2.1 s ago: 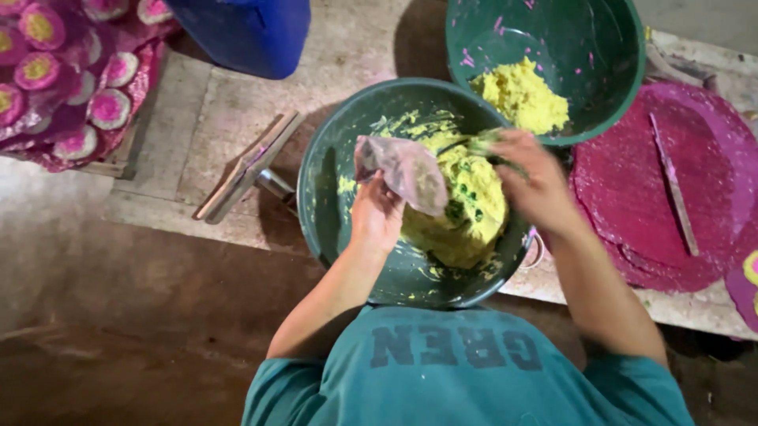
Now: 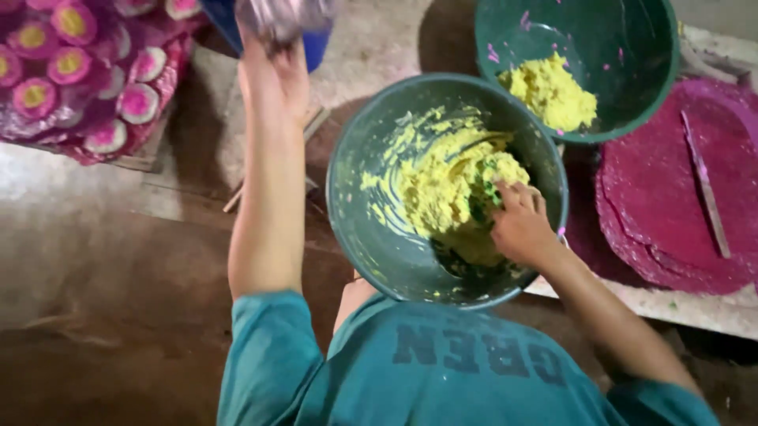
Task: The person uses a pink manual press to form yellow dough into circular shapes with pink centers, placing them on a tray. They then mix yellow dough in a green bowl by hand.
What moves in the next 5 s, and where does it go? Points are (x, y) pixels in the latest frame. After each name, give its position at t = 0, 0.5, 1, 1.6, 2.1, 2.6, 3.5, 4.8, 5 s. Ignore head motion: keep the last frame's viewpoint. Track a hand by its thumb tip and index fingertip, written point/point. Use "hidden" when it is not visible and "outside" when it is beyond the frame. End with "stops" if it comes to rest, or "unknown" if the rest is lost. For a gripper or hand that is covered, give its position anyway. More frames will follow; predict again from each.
gray-green mixing bowl: (447, 191) (447, 191) (422, 205) (428, 194) (434, 202) (435, 188) (443, 190) stops
yellow dough with green coloring: (459, 195) (452, 191) (453, 217) (447, 253) (430, 246) (419, 246) (430, 247) (428, 226) (432, 241)
left hand: (246, 31)/(261, 14) (295, 80)/(284, 50) (403, 309)/(353, 291) (312, 199)/(296, 166) (346, 279)/(316, 249) (332, 248)/(308, 210) (341, 248)/(320, 216) (345, 237)/(321, 207) (346, 233)/(322, 204)
right hand: (495, 225)/(492, 209) (498, 206)/(501, 184) (479, 194)/(466, 168) (458, 206)/(441, 197) (397, 204)/(396, 207) (447, 274)/(435, 271) (367, 231)/(367, 230) (411, 199)/(400, 199) (396, 248)/(386, 248)

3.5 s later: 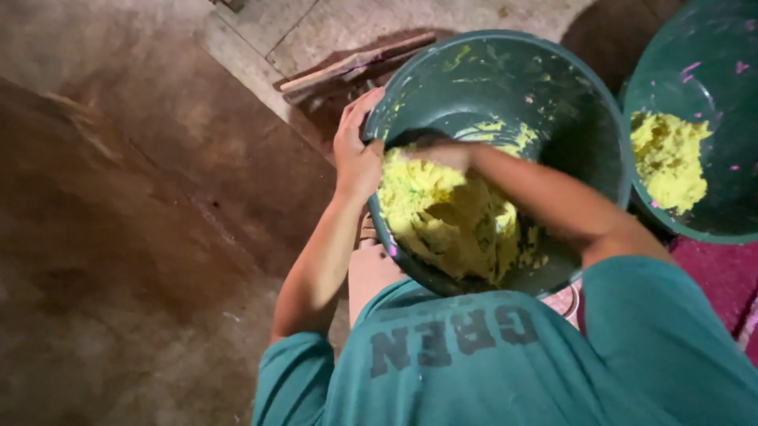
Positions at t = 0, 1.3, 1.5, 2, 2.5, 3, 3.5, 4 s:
gray-green mixing bowl: (497, 163) (505, 160) (504, 161) (507, 156) (515, 154) (512, 162) (523, 166) (523, 166)
yellow dough with green coloring: (443, 213) (452, 199) (448, 211) (452, 205) (462, 184) (458, 194) (461, 219) (462, 212)
left hand: (376, 141)/(380, 93) (387, 133)/(387, 86) (390, 131)/(388, 85) (390, 134)/(398, 80) (391, 131)/(398, 77) (390, 136)/(398, 81) (395, 139)/(406, 90) (396, 141)/(407, 87)
right hand: (401, 157)/(399, 161) (455, 163)/(445, 157) (415, 192)/(404, 189) (453, 203)/(436, 192) (453, 230)/(452, 219) (493, 212)/(479, 184) (419, 198)/(420, 190) (459, 219)/(463, 215)

